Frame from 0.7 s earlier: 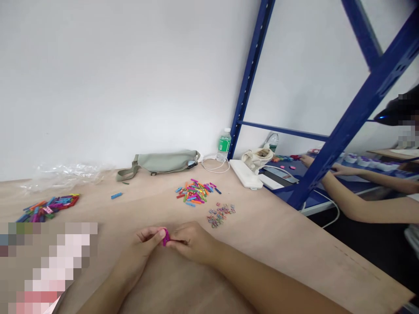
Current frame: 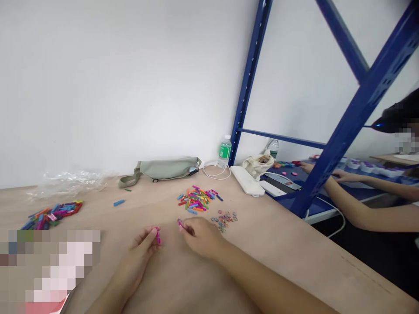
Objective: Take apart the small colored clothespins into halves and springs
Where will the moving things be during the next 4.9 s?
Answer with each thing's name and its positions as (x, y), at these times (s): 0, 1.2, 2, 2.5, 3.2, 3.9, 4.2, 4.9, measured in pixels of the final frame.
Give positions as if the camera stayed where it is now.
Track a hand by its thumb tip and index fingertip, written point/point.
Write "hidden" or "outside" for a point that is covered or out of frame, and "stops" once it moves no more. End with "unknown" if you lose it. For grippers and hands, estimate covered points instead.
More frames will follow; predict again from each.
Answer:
blue clothespin: (119, 203) (119, 203) (119, 203) (139, 216) (172, 237) (173, 245) (168, 242) (166, 235)
left hand: (156, 229)/(160, 226) (158, 230)/(162, 231) (182, 202)/(183, 196) (130, 206)/(135, 203) (173, 240)/(176, 233) (173, 240)/(180, 245) (167, 235)/(173, 232) (163, 230)/(167, 228)
right hand: (183, 227)/(189, 235) (190, 210)/(182, 210) (214, 231)/(208, 233) (212, 232)/(206, 233) (175, 248)/(178, 251) (175, 253)/(178, 265) (175, 264)/(181, 271) (185, 208)/(193, 216)

